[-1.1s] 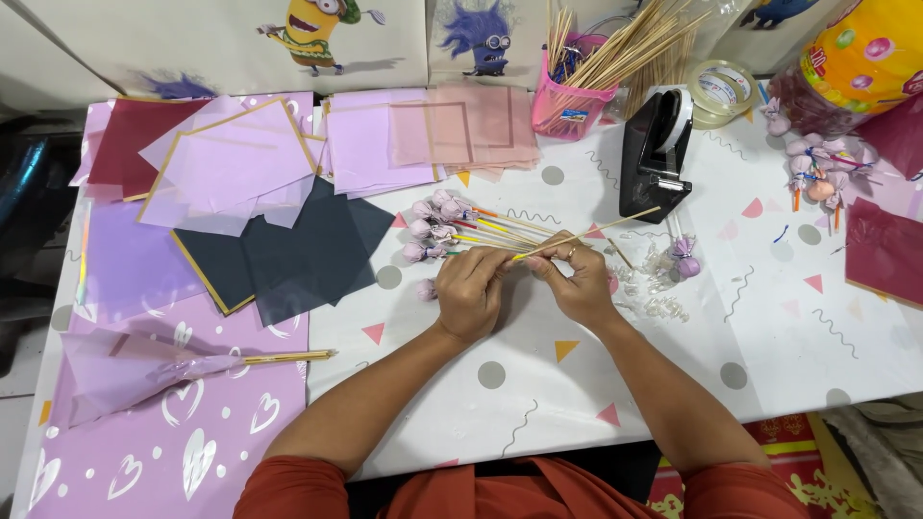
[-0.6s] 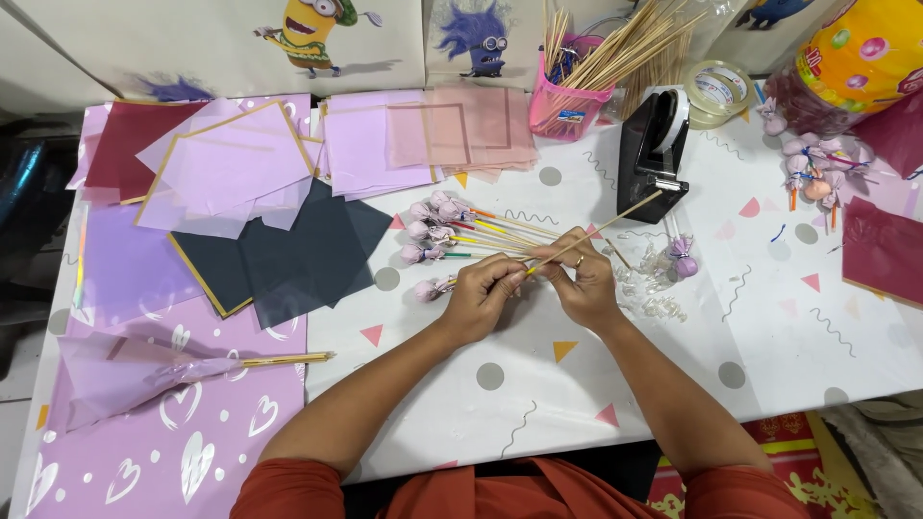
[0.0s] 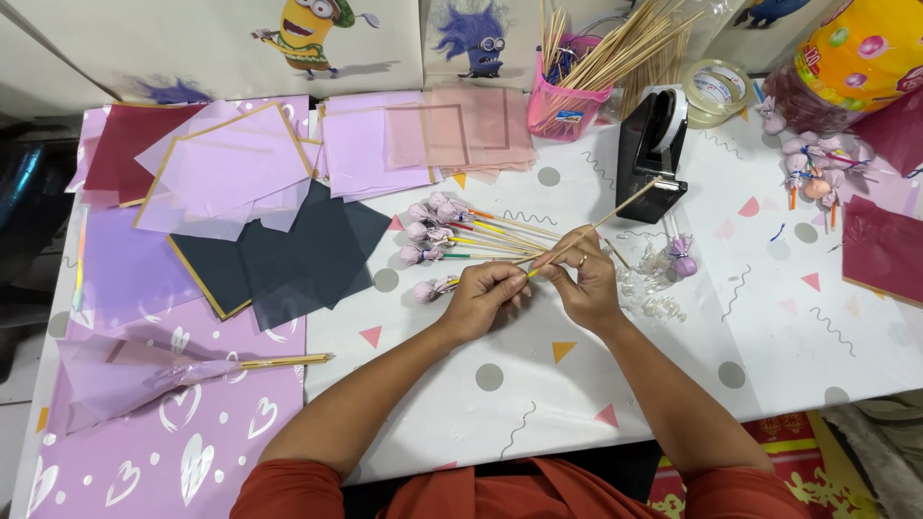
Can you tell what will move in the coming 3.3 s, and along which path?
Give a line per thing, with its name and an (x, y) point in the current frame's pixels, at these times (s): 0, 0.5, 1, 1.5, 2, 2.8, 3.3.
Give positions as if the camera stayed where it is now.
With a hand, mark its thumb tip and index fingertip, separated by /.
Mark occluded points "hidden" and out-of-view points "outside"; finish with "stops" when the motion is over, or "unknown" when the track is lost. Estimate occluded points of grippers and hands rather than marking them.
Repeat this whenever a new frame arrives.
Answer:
peach lollipop with yellow stick on a wooden skewer: (568, 248) (576, 247) (572, 241) (579, 242) (583, 237) (559, 259) (571, 246)
left hand: (523, 273)/(528, 294) (523, 275)/(528, 283) (524, 275)/(527, 270) (527, 275)/(530, 265) (526, 273)/(520, 247) (542, 321)/(558, 309) (545, 306)/(537, 257)
right hand: (538, 265)/(533, 263) (541, 265)/(536, 255) (543, 255)/(545, 257) (553, 244)/(553, 252) (555, 241)/(558, 259) (554, 256)/(555, 276) (559, 251)/(558, 264)

